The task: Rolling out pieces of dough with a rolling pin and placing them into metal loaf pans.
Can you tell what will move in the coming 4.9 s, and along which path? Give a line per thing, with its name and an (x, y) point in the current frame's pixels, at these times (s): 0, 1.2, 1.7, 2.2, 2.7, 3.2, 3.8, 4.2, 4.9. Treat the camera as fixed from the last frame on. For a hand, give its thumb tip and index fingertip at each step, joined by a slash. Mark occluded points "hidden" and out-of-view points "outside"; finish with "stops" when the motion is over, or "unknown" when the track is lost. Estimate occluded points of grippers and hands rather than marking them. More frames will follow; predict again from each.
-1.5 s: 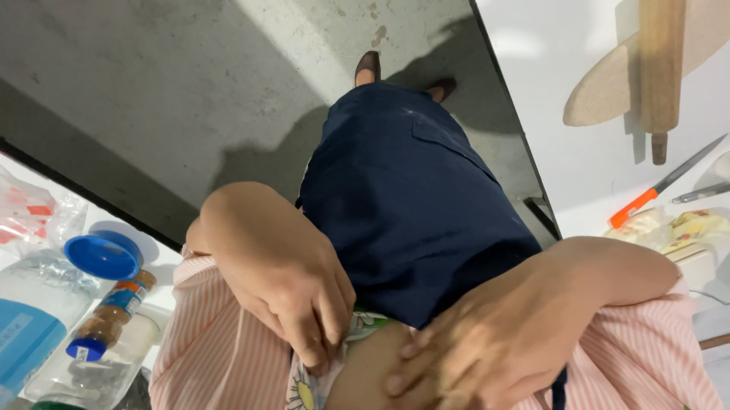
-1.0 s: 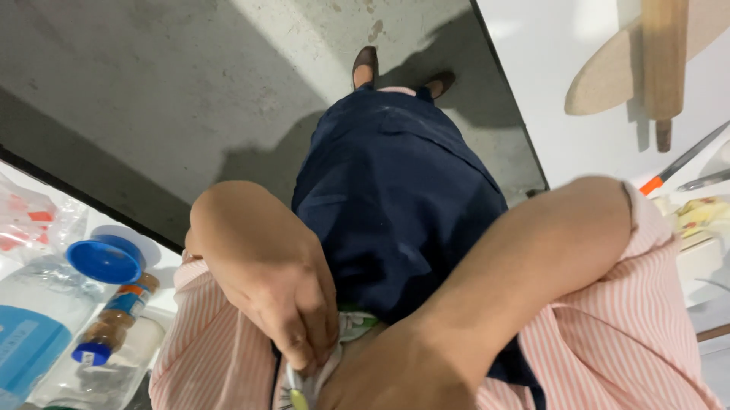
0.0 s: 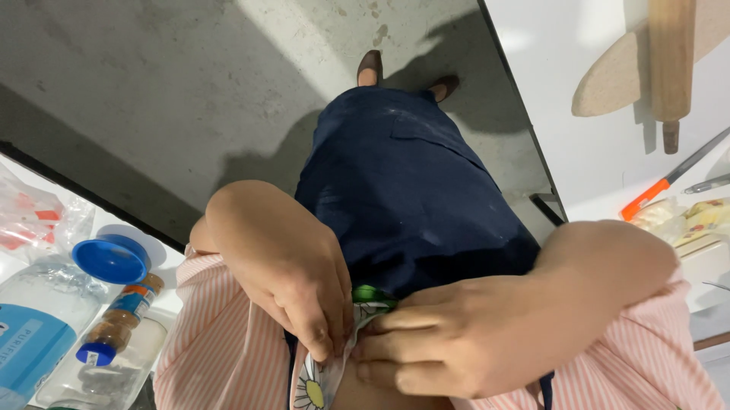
wooden rolling pin: (672, 41) (672, 41) (672, 41) (672, 41) (672, 41) (672, 41) (672, 41) (672, 41) outside
flat sheet of dough: (631, 66) (631, 66) (631, 66) (631, 66) outside outside outside outside outside
left hand: (298, 349)/(326, 363) (495, 204)/(512, 203) (545, 82)/(551, 64) outside outside outside unknown
right hand: (436, 388)/(393, 364) (525, 121)/(519, 115) (644, 64)/(644, 61) outside outside outside unknown

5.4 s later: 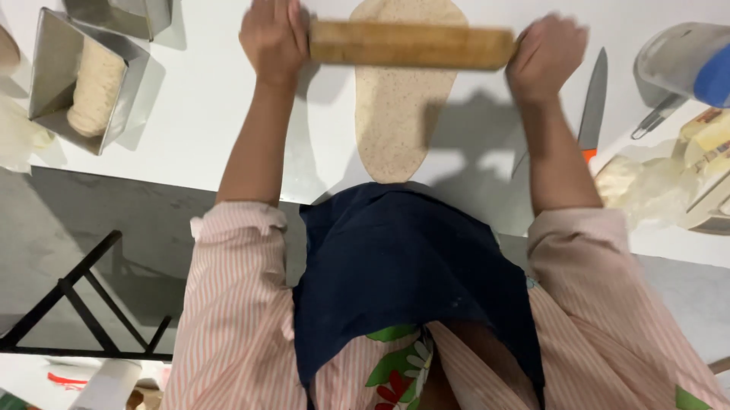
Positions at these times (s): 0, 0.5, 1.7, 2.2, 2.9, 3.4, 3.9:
wooden rolling pin: (411, 46) (429, 21) hidden (337, 167) (409, 140) (411, 179) (443, 121)
right hand: (541, 26)/(532, 39) (555, 12)/(554, 30) unknown

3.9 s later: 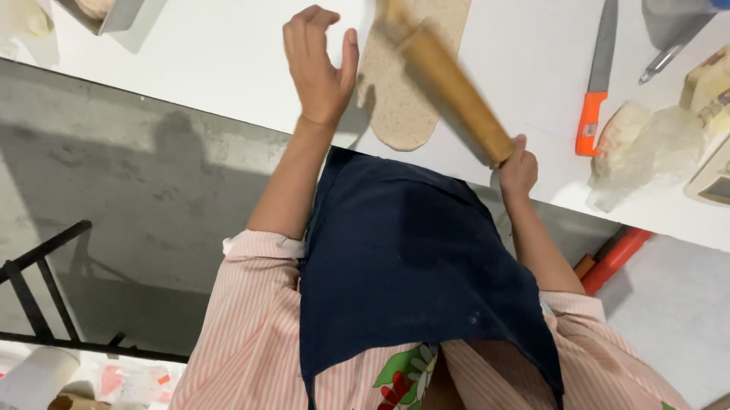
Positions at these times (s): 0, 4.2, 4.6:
wooden rolling pin: (454, 93) outside (544, 11)
left hand: (361, 37)/(347, 29) outside outside
right hand: (523, 133)/(503, 158) (557, 46)/(599, 17) (526, 79)/(563, 58)

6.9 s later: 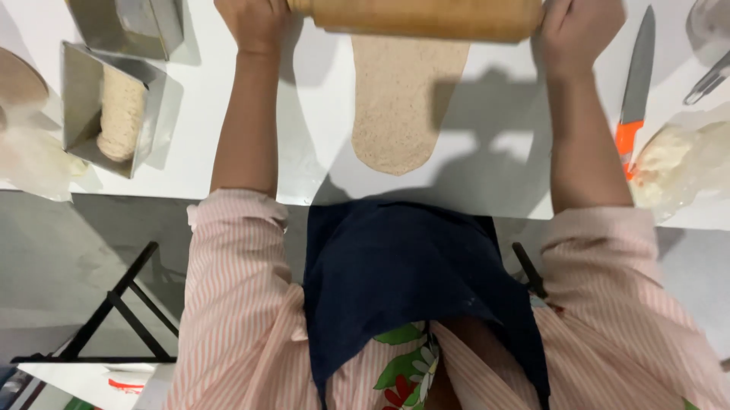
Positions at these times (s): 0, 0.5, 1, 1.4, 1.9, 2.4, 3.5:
wooden rolling pin: (427, 16) (430, 8) outside (401, 139) (373, 214) (403, 113) (382, 161)

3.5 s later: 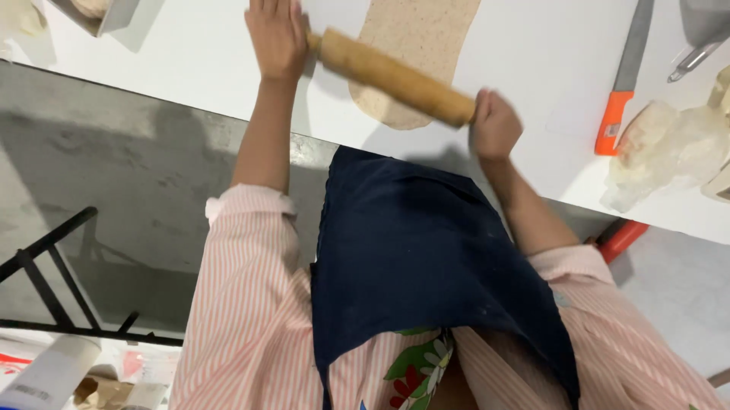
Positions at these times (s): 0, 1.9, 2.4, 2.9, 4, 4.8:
wooden rolling pin: (396, 79) outside outside outside outside outside
flat sheet of dough: (416, 34) (416, 34) (416, 34) (416, 34) (429, 12) (435, 31)
right hand: (488, 85)/(486, 105) outside unknown

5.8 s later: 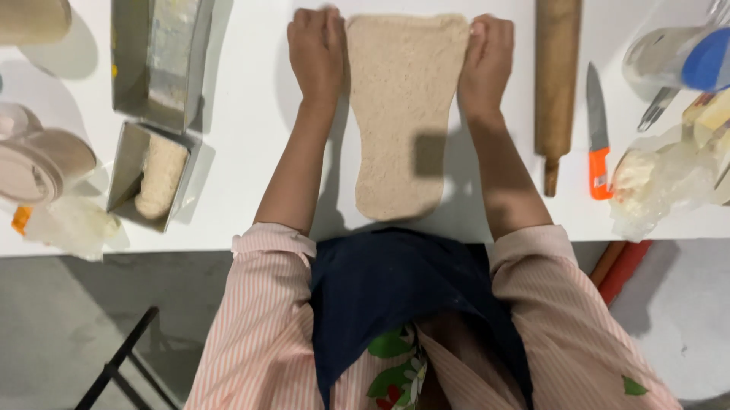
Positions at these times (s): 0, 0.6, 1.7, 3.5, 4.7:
flat sheet of dough: (405, 112) (407, 110) (397, 114) (407, 115) (388, 123)
left hand: (343, 21)/(336, 23) (387, 106)/(367, 125) (340, 63)/(325, 51) (380, 58)/(381, 40) (317, 135)/(319, 156)
right hand: (475, 29)/(474, 29) (436, 112)/(443, 111) (450, 66)/(460, 59) (479, 35)/(475, 43) (448, 155)/(453, 149)

